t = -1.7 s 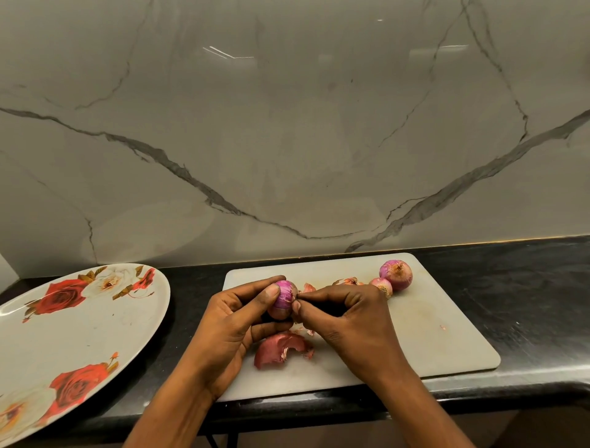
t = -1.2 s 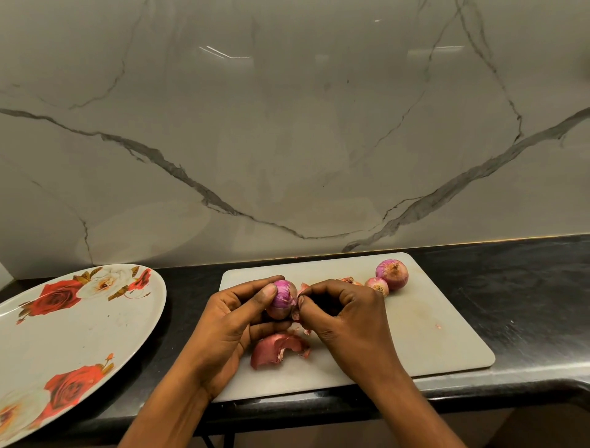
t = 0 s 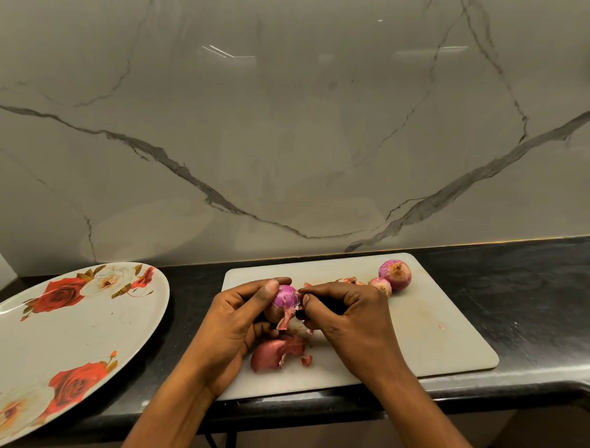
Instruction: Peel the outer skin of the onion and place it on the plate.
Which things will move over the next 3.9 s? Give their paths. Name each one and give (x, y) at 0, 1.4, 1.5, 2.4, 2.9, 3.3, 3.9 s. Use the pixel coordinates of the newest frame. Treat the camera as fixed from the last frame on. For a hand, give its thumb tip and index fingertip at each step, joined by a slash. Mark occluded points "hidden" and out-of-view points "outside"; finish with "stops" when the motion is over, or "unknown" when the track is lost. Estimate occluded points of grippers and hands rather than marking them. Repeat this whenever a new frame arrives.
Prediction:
left hand: (272, 287)/(289, 282) (270, 289)/(284, 277) (269, 290)/(285, 278) (274, 298)/(285, 279) stops

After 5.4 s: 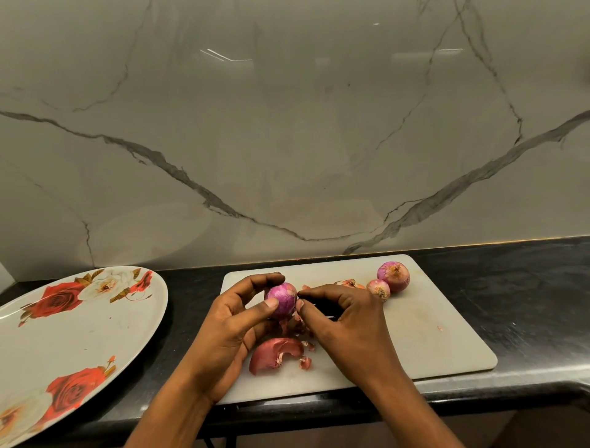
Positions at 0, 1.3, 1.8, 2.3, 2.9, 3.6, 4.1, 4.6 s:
left hand: (276, 302)/(279, 281) (278, 322)/(279, 274) (281, 314)/(280, 276) (286, 309)/(281, 276) (279, 299)/(286, 280) stops

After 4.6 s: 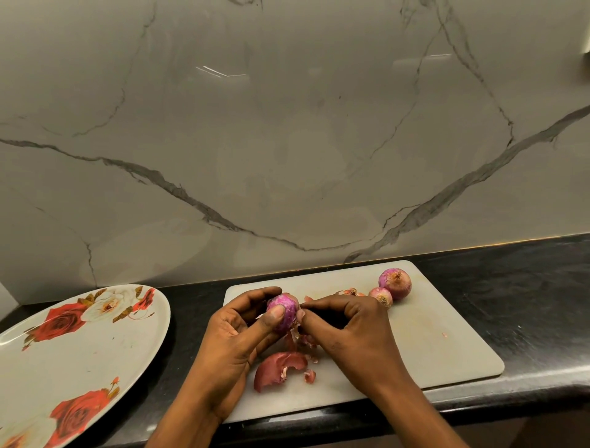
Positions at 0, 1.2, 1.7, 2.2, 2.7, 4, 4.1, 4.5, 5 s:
left hand: (280, 317)/(280, 291) (277, 308)/(279, 289) (284, 317)/(285, 295) (272, 313)/(280, 288) (272, 311)/(286, 293) (274, 308)/(290, 296) (272, 307)/(288, 294) (273, 308)/(285, 291) (276, 311)/(286, 294)
right hand: (300, 313)/(296, 304) (296, 315)/(292, 309) (302, 315)/(298, 323) (312, 310)/(298, 299) (299, 314)/(296, 291) (299, 310)/(290, 301) (308, 308)/(295, 311) (296, 313)/(291, 299) (308, 311)/(299, 311)

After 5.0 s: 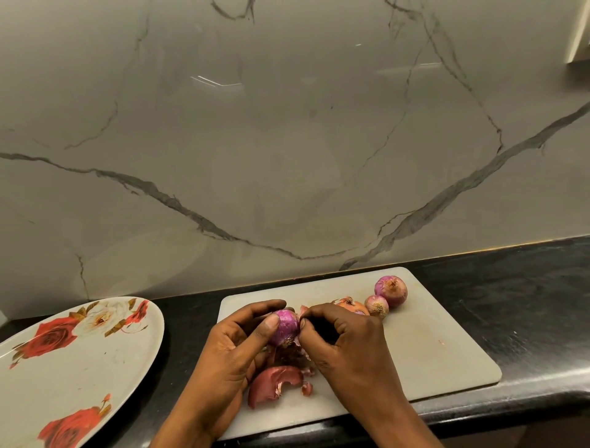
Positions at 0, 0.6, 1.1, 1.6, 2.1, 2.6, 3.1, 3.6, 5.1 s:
small red onion: (285, 327) (281, 331) (283, 332) (279, 323) (282, 329) (280, 327) (276, 323) (274, 318) (277, 323)
left hand: (272, 321)/(281, 304) (267, 324)/(284, 305) (271, 326)/(278, 305) (264, 315)/(274, 297) (270, 325)/(279, 304) (264, 322)/(276, 301) (270, 314)/(274, 300) (269, 323)/(267, 298) (275, 330)/(278, 303)
right hand: (304, 321)/(295, 321) (304, 321)/(294, 310) (300, 325)/(291, 316) (314, 316)/(298, 321) (296, 323)/(289, 314) (285, 330)/(291, 300) (305, 314)/(305, 313) (300, 325)/(295, 308) (291, 327)/(290, 307)

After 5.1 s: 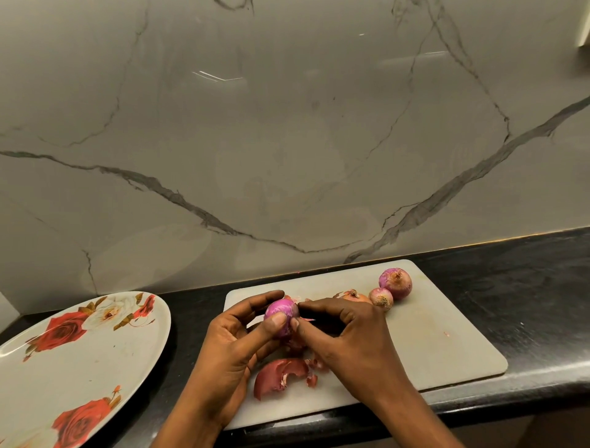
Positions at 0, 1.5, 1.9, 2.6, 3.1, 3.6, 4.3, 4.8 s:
left hand: (280, 323)/(282, 296) (292, 335)/(286, 300) (292, 328)/(288, 301) (282, 335)/(286, 302) (284, 329)/(282, 300) (288, 328)/(282, 297) (289, 329)/(282, 301) (289, 352)/(281, 298)
right hand: (295, 320)/(294, 300) (303, 316)/(297, 303) (300, 318)/(295, 307) (296, 319)/(293, 308) (296, 319)/(292, 309) (301, 319)/(293, 314) (303, 321)/(303, 330) (301, 313)/(296, 297)

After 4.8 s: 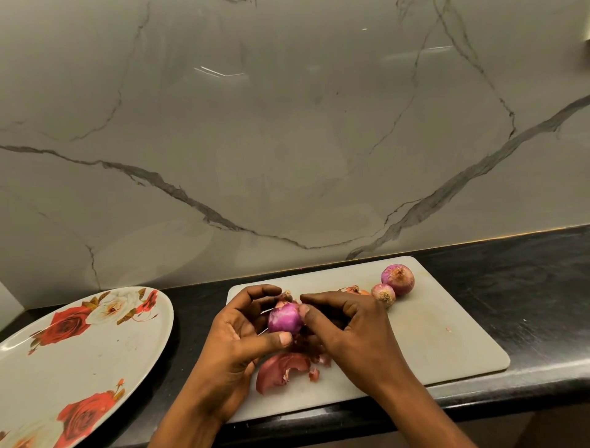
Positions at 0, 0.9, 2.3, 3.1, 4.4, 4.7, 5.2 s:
small red onion: (286, 319) (281, 314) (281, 317) (278, 309) stops
left hand: (291, 347)/(283, 294) (293, 346)/(284, 297) (296, 348)/(286, 301) (288, 326)/(275, 290) (297, 332)/(279, 293) (295, 332)/(280, 294) (279, 312)/(275, 286)
right hand: (303, 309)/(299, 292) (301, 316)/(295, 309) (302, 314)/(297, 302) (309, 316)/(302, 304) (304, 309)/(301, 296) (309, 306)/(303, 302) (312, 312)/(305, 298)

